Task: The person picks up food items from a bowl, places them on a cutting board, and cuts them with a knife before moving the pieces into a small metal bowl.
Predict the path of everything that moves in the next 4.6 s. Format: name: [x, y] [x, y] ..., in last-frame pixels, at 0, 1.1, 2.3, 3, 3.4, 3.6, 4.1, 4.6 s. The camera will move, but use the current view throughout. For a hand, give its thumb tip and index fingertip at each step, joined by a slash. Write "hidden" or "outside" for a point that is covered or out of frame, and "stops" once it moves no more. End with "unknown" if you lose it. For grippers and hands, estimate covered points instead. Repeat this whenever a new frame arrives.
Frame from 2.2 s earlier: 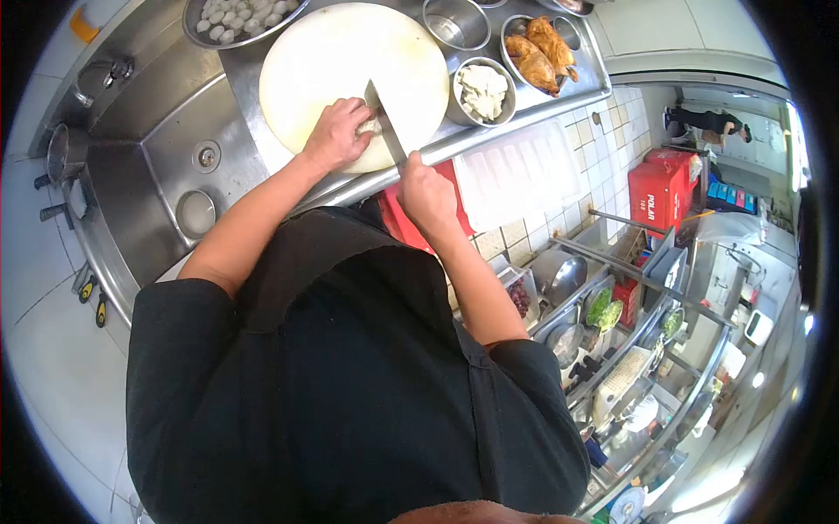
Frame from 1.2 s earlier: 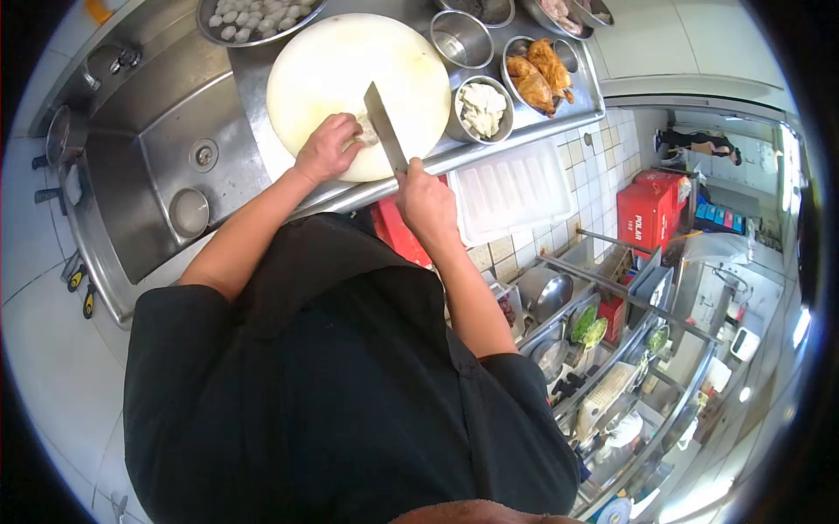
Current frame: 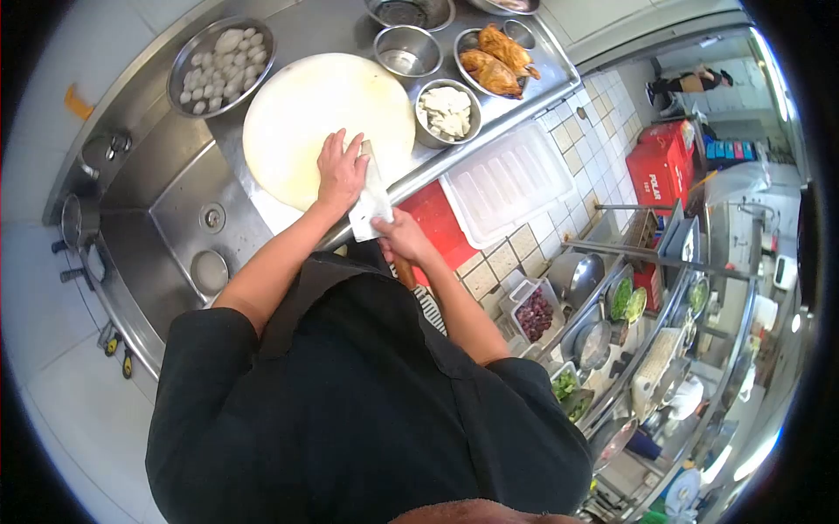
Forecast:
cleaver with wooden handle: [372, 210] [466, 211] [388, 171] [390, 173] [391, 172] [393, 173] [396, 177] [385, 165]
white food lump: [363, 160] [464, 117] hidden hidden hidden hidden hidden hidden
white food lump: hidden hidden [250, 87] [232, 80] [266, 89] [340, 148] [353, 168] [355, 171]
left hand: [365, 158]/[361, 136] [469, 127]/[469, 94] [241, 84]/[235, 80] [227, 85]/[223, 80] [256, 82]/[258, 77] [330, 135]/[333, 132] [345, 178]/[346, 165] [347, 175]/[348, 162]
right hand: [372, 220]/[374, 225] [457, 234]/[455, 234] [386, 201]/[397, 200] [392, 202]/[403, 204] [392, 202]/[403, 206] [396, 201]/[402, 205] [400, 202]/[397, 209] [384, 186]/[385, 193]

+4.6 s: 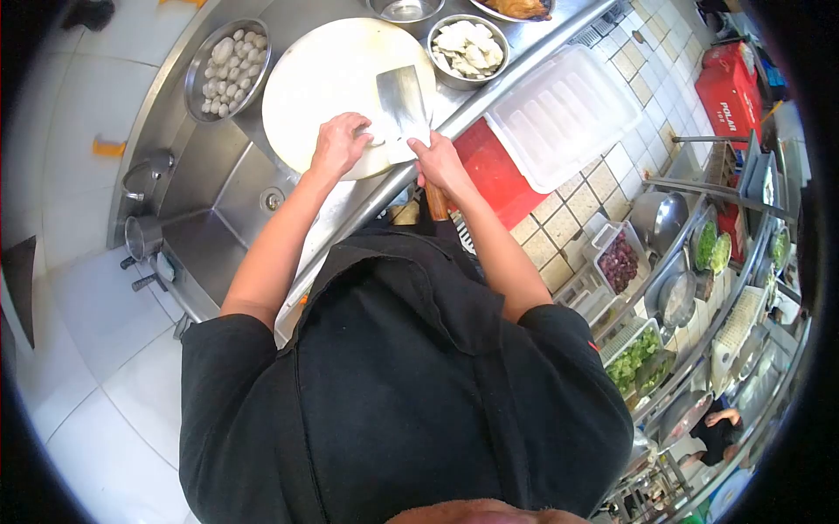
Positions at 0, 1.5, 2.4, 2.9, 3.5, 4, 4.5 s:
cleaver with wooden handle: [406, 118] [388, 143] [404, 135] [403, 131] [388, 134] [375, 125] [374, 127]
right hand: [409, 140]/[415, 147] [393, 160]/[396, 163] [428, 171]/[442, 170] [427, 171]/[438, 161] [426, 171]/[432, 167] [412, 161]/[421, 159] [412, 158]/[416, 152]

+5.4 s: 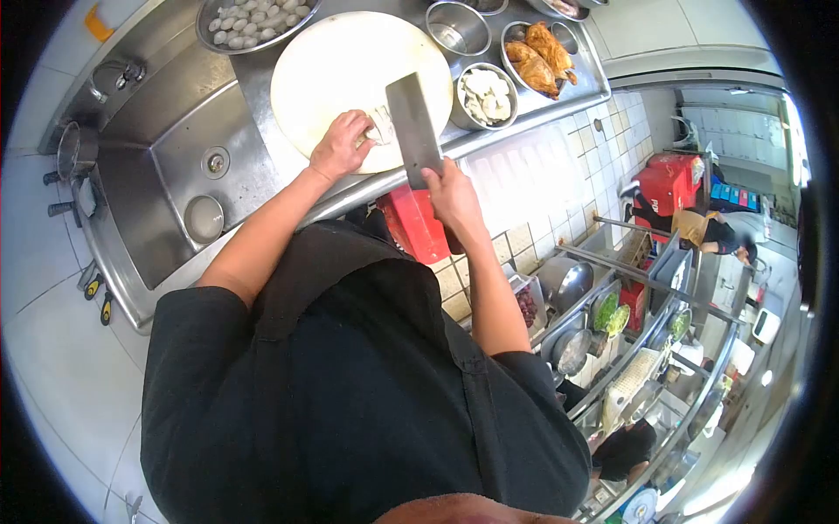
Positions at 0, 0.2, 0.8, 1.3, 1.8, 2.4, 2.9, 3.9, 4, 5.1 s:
cleaver with wooden handle: [416, 134] [433, 162] [489, 157] [496, 193] [421, 172] [420, 165] [432, 155] [421, 134] [415, 150] [407, 140]
white food lump: [379, 126] [383, 129] [502, 92] [489, 93] hidden hidden hidden hidden hidden hidden
white food lump: outside outside outside outside outside outside [399, 121] [401, 133] stops
left hand: [370, 144]/[370, 128] [383, 141]/[380, 114] [498, 107]/[503, 85] [460, 86]/[465, 60] outside outside [373, 123]/[398, 110] [377, 131]/[381, 117] stops
right hand: [426, 171]/[434, 174] [436, 190]/[434, 192] [482, 179]/[479, 181] [486, 217]/[484, 214] [419, 211]/[423, 214] [416, 203]/[420, 206] [432, 182]/[428, 191] [417, 157]/[411, 167] [414, 173]/[407, 180] [404, 164]/[398, 173]

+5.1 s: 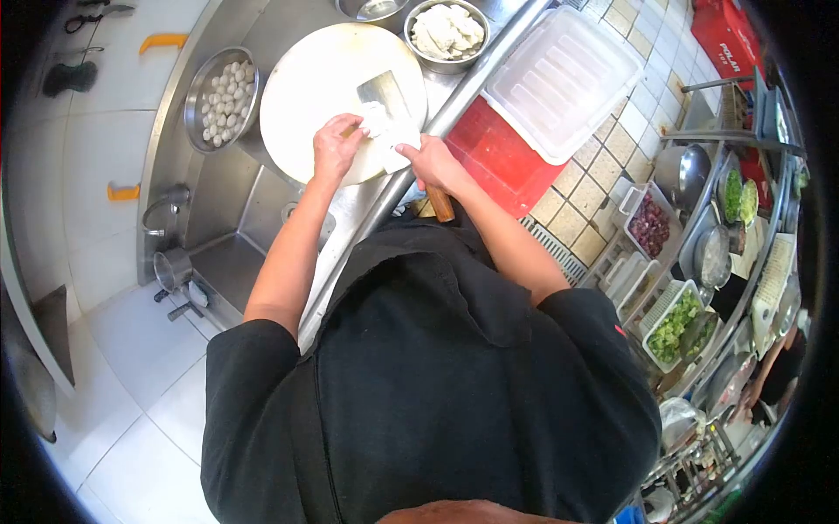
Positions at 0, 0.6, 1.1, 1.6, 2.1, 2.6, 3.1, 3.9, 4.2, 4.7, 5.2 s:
cleaver with wooden handle: [391, 124] [390, 134] [388, 134] [363, 131] [395, 103] [396, 135] [376, 129] [363, 130] [369, 133] [366, 142] [367, 133]
white food lump: [374, 122] [372, 117] [361, 117] [333, 121] [348, 129] [343, 134] [338, 137] [329, 144] stops
left hand: [364, 132]/[359, 122] [362, 133]/[356, 126] [362, 131]/[355, 129] [360, 132]/[344, 132] [383, 136]/[356, 125] [369, 147]/[352, 127] [369, 139]/[360, 122] [362, 145]/[352, 131] stops
right hand: [398, 148]/[405, 157] [399, 154]/[409, 156] [398, 158]/[416, 167] [390, 164]/[401, 156] [428, 135]/[442, 130] [421, 180]/[424, 160] [414, 145]/[432, 156] [400, 143]/[420, 152] [404, 152]/[418, 157] [403, 154]/[428, 163] [412, 141]/[430, 174]

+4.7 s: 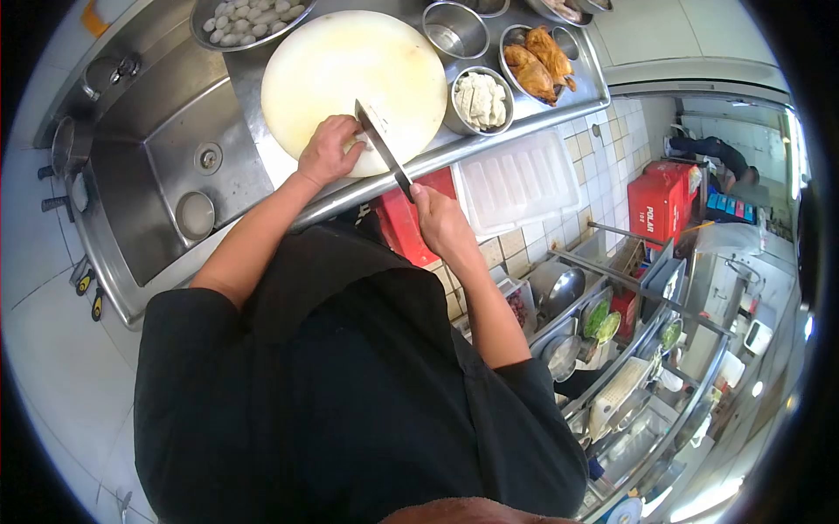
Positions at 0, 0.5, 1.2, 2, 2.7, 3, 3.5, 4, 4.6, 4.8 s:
cleaver with wooden handle: [384, 151] [391, 144] [426, 181] [515, 221] [468, 197] [419, 160] [380, 160] [384, 165] [399, 162] [397, 165]
white food lump: [366, 131] [364, 133] [437, 121] [491, 96] hidden hidden hidden hidden hidden hidden
white food lump: hidden hidden hidden hidden hidden hidden hidden outside [361, 127] [349, 135]
left hand: [360, 143]/[359, 130] [365, 145]/[359, 128] [440, 129]/[442, 108] [495, 147]/[513, 118] [354, 30]/[354, 17] [267, 21]/[271, 14] [250, 24]/[251, 23] outside [358, 140]/[360, 118] [351, 134]/[350, 115]
right hand: [418, 185]/[420, 200] [427, 178]/[417, 211] [448, 194]/[425, 226] [514, 250]/[486, 266] [482, 228]/[451, 248] [443, 197]/[413, 224] [400, 191]/[379, 228] [398, 200]/[381, 226] [404, 201]/[397, 211] [399, 206]/[393, 212]

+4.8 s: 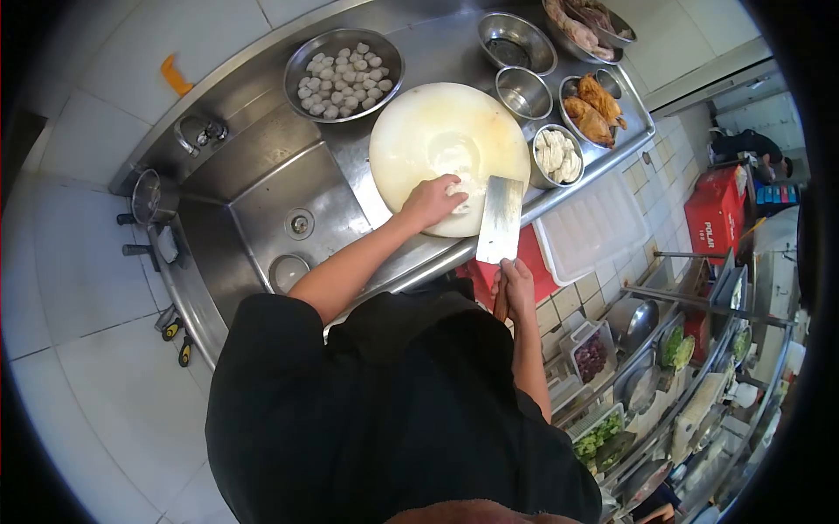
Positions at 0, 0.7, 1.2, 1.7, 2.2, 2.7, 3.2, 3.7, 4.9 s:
cleaver with wooden handle: [499, 223] [501, 206] [497, 197] [489, 213] [481, 227] [476, 224] [490, 220] [493, 217] [479, 210]
right hand: [506, 259]/[500, 265] [506, 240]/[517, 220] [492, 232]/[511, 211] [490, 252]/[506, 228] [484, 264]/[501, 238] [480, 262]/[494, 235] [496, 270]/[511, 237] [502, 266]/[505, 245] [507, 241]/[503, 254]

